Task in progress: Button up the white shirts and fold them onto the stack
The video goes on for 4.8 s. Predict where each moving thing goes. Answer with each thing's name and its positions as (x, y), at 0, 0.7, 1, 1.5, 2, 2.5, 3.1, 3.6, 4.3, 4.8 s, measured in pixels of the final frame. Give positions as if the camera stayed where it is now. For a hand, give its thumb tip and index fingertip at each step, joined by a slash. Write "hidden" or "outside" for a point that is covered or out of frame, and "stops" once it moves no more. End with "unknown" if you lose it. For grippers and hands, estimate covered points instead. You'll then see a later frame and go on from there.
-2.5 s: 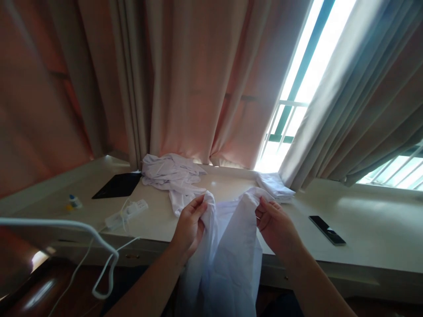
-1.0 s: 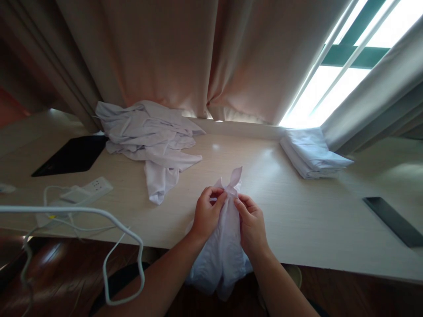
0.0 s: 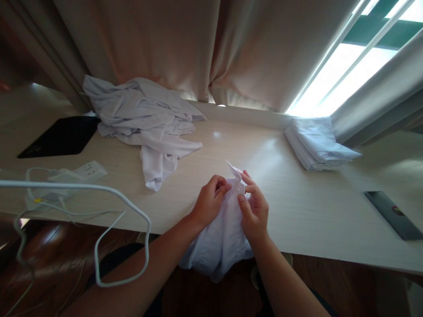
right hand: (240, 195)/(239, 195) (233, 193)/(231, 186) (235, 192)/(232, 186) (235, 194)/(232, 186) (230, 196)/(226, 187) (229, 196)/(227, 187) (230, 194)/(229, 190) (231, 194)/(229, 192) stops

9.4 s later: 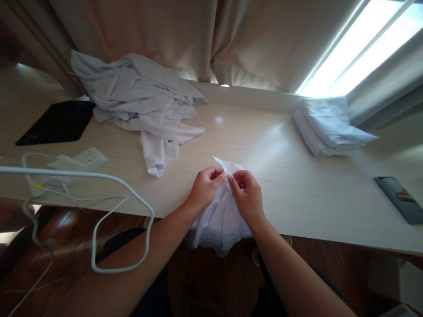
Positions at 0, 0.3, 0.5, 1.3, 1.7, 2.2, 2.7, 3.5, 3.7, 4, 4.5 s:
left hand: (228, 174)/(228, 176) (228, 173)/(228, 177) (228, 173)/(229, 178) (228, 175)/(229, 177) (229, 175)/(229, 178) (231, 180)/(228, 185) (228, 184)/(227, 184) (230, 180)/(230, 181) (229, 179)/(229, 180) (229, 179)/(229, 180) (228, 178)/(227, 185)

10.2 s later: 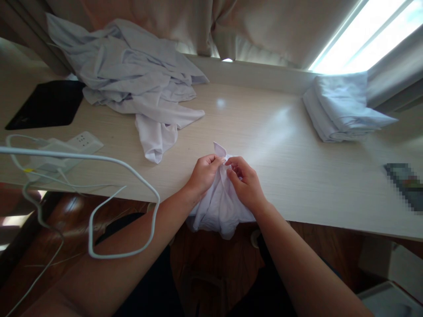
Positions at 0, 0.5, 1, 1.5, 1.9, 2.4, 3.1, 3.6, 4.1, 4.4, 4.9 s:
white button-up shirt: (221, 199) (222, 199) (220, 199) (220, 198) (221, 199) (222, 200) (222, 200) (222, 199) (224, 201) (228, 200) (237, 189)
left hand: (226, 158)/(225, 165) (229, 158)/(227, 167) (229, 168)/(228, 166) (229, 167)/(225, 167) (231, 166)/(229, 167) (233, 166)/(230, 168) (233, 168)/(230, 169) (234, 167)/(230, 169) (237, 178)/(226, 180) (234, 185)/(225, 185) (235, 176)/(236, 177)
right hand: (231, 171)/(226, 166) (233, 169)/(233, 166) (236, 165)/(235, 171) (238, 165)/(238, 170) (240, 165)/(240, 170) (238, 165)/(237, 170) (236, 165)/(238, 172) (239, 166)/(240, 172) (244, 160)/(244, 167) (250, 155)/(251, 162) (274, 140)/(268, 146)

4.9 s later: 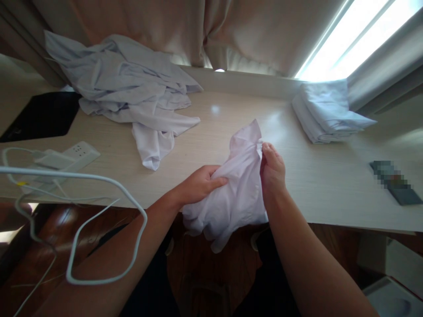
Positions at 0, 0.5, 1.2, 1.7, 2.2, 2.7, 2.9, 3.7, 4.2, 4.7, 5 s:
white button-up shirt: (233, 192) (218, 180) (224, 187) (222, 187) (221, 188) (219, 189) (219, 190) (217, 191) stops
left hand: (230, 180)/(232, 181) (203, 132)/(203, 130) (216, 159)/(217, 151) (214, 157)/(214, 155) (225, 158)/(226, 158) (226, 160)/(224, 158) (225, 161)/(223, 156) (225, 163)/(223, 159) (224, 163)/(224, 159) (226, 165)/(223, 162) (225, 161)/(225, 162)
right hand: (264, 145)/(259, 150) (256, 160)/(254, 161) (236, 167)/(236, 174) (239, 164)/(240, 167) (240, 164)/(240, 165) (231, 167)/(232, 160) (228, 169)/(228, 159) (228, 167)/(224, 158) stops

